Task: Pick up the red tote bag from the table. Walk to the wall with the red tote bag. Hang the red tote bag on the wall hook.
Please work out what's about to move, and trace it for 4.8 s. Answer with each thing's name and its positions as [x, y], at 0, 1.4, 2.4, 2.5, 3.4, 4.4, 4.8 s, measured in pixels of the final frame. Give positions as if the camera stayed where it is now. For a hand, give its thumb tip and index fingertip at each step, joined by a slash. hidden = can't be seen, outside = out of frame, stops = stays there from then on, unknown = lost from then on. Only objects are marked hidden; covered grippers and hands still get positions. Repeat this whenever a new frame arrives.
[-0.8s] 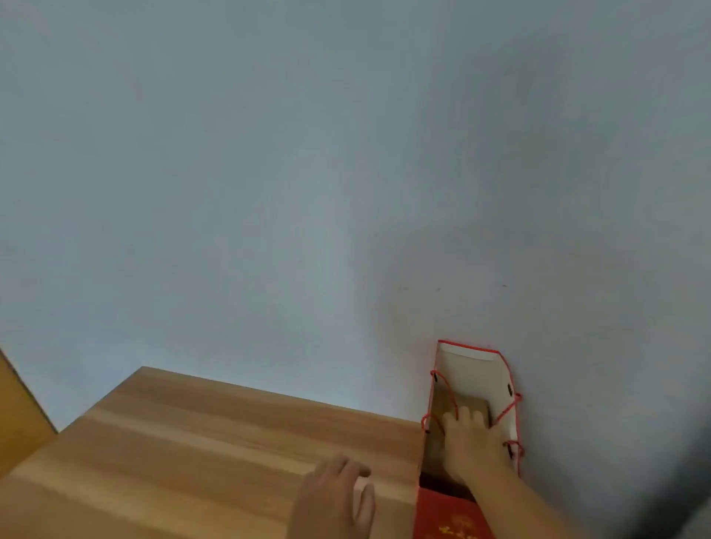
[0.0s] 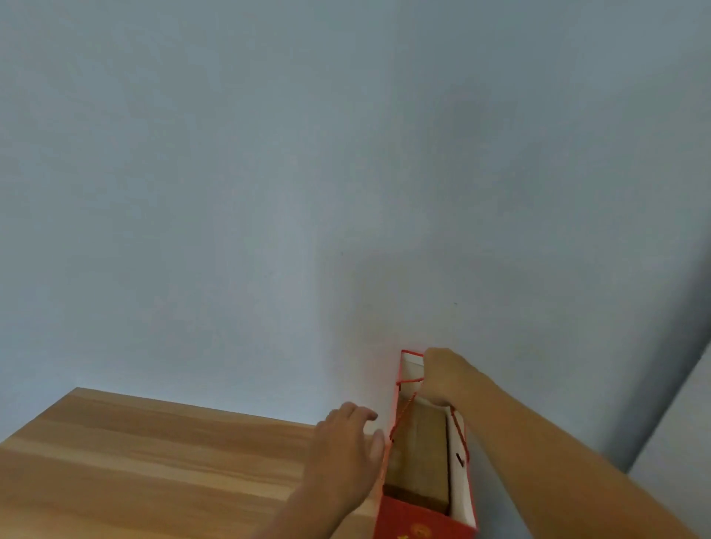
red paper tote bag: [429, 472] outside hidden hidden hidden outside outside
left hand: [387, 422]/[380, 403] outside unknown
right hand: [425, 383]/[428, 372] [13, 521]/[34, 533] unknown

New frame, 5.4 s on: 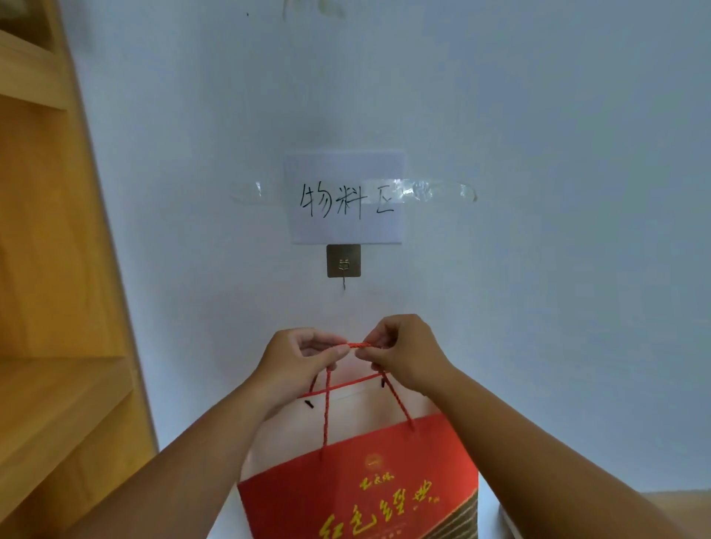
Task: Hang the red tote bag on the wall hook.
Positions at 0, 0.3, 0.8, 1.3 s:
red paper tote bag: [362, 476] [340, 413] [344, 395] [346, 436]
left hand: [346, 346]/[344, 341] [334, 293]/[336, 290] [336, 285]/[333, 287] [313, 337]/[311, 334]
right hand: [359, 350]/[369, 349] [358, 296]/[355, 299] [356, 286]/[355, 289] [360, 326]/[360, 316]

